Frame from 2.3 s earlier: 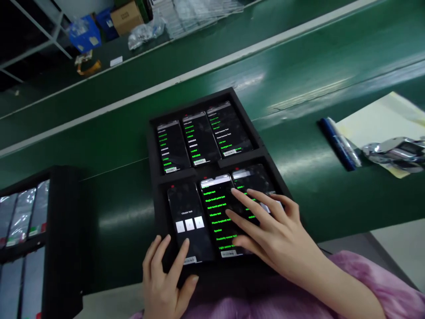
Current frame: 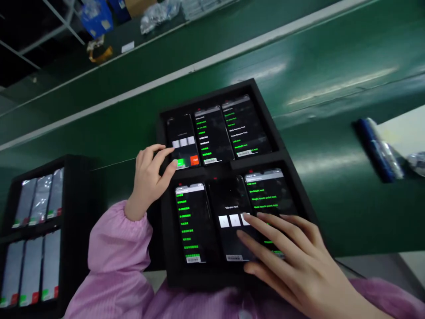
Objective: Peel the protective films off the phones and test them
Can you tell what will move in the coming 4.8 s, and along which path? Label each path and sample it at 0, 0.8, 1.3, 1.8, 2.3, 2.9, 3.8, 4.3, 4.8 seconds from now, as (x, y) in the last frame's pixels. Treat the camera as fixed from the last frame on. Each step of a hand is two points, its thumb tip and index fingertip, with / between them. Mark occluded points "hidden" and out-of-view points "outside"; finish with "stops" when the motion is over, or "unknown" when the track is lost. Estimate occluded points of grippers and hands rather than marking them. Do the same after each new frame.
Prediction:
left hand: (174, 161)/(174, 150) (179, 167)/(181, 156) (179, 167)/(181, 156) (178, 167)/(182, 156) (192, 152)/(184, 138) (198, 132)/(206, 130) (202, 161)/(213, 150) stops
right hand: (244, 258)/(237, 237) (253, 108)/(242, 113) (269, 126)/(255, 130) (262, 137)/(253, 138) (260, 137)/(253, 137) (260, 136)/(252, 137) (261, 127)/(253, 130) (285, 128)/(262, 133) (283, 134)/(262, 134)

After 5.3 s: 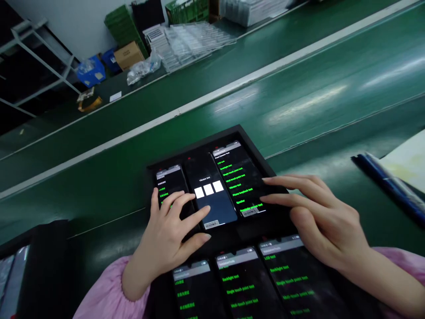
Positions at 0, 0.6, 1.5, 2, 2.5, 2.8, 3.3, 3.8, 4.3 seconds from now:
left hand: (199, 228)/(207, 209) (206, 215)/(212, 197) outside outside outside (154, 273)/(143, 235) (182, 252)/(165, 212) (184, 250)/(165, 209) (178, 255)/(164, 222)
right hand: (288, 202)/(264, 202) (282, 201)/(263, 202) outside outside outside (282, 209)/(257, 200) (256, 216)/(239, 204) (233, 243)/(220, 219) (268, 214)/(245, 209)

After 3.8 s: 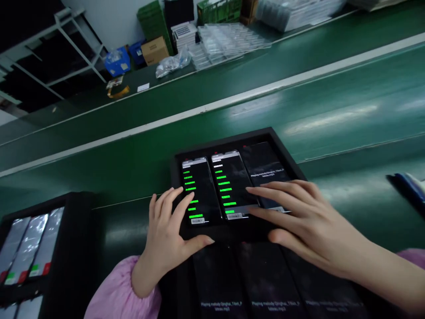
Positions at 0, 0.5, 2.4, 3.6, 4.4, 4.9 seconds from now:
left hand: (209, 233)/(191, 195) (204, 236)/(189, 206) (191, 158)/(188, 162) outside outside (190, 247)/(182, 213)
right hand: (265, 232)/(248, 211) (301, 212)/(276, 205) unknown

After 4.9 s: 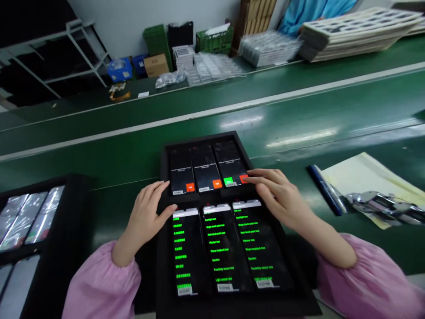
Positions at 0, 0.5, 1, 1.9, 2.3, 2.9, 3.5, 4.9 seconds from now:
left hand: (172, 203)/(169, 182) (182, 201)/(173, 178) (184, 202)/(173, 180) (189, 226)/(184, 209) (221, 240)/(213, 220) (178, 245)/(176, 226) (171, 238)/(173, 222) (175, 190)/(178, 180)
right hand: (256, 184)/(242, 181) (215, 185)/(214, 185) (243, 198)/(229, 191) (247, 219)/(239, 204) (263, 229)/(249, 221) (247, 227)/(239, 216) (211, 233)/(210, 222) (194, 151)/(193, 150)

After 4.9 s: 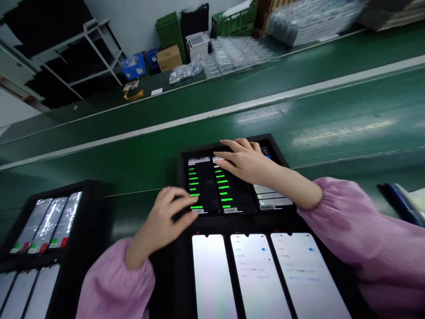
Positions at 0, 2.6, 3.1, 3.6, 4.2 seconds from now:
black foam tray of six phones: (243, 223) (252, 229) outside (410, 139) (410, 139)
left hand: (193, 212)/(197, 198) (176, 266)/(174, 231) (240, 164)/(224, 156) (184, 232)/(180, 216) (223, 234)/(217, 223)
right hand: (217, 163)/(214, 159) (402, 296)/(321, 237) outside (349, 186)/(331, 171) (263, 222)/(263, 221)

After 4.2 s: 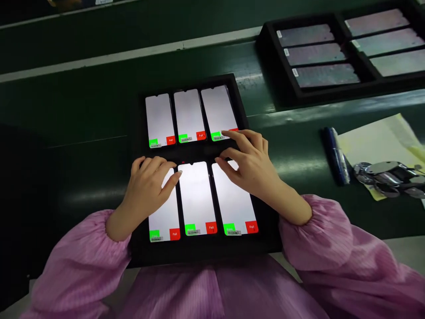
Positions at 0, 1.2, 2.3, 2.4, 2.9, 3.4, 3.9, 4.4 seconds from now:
clear protective film with barcode label: (235, 200) (233, 211) (230, 214) (229, 210) (228, 178) (234, 163) (205, 185) (232, 207)
left hand: (178, 174)/(177, 167) (187, 212)/(200, 220) (201, 175)/(214, 175) (201, 171)/(213, 171) (181, 169)/(182, 162) (184, 170)/(184, 169) (181, 205)/(185, 206) (177, 257)/(193, 263)
right hand: (218, 161)/(220, 162) (280, 263)/(255, 262) (273, 229)/(253, 235) (268, 232)/(249, 237) (248, 168)/(247, 171) (257, 163)/(266, 163) (233, 195)/(233, 165) (251, 222)/(237, 209)

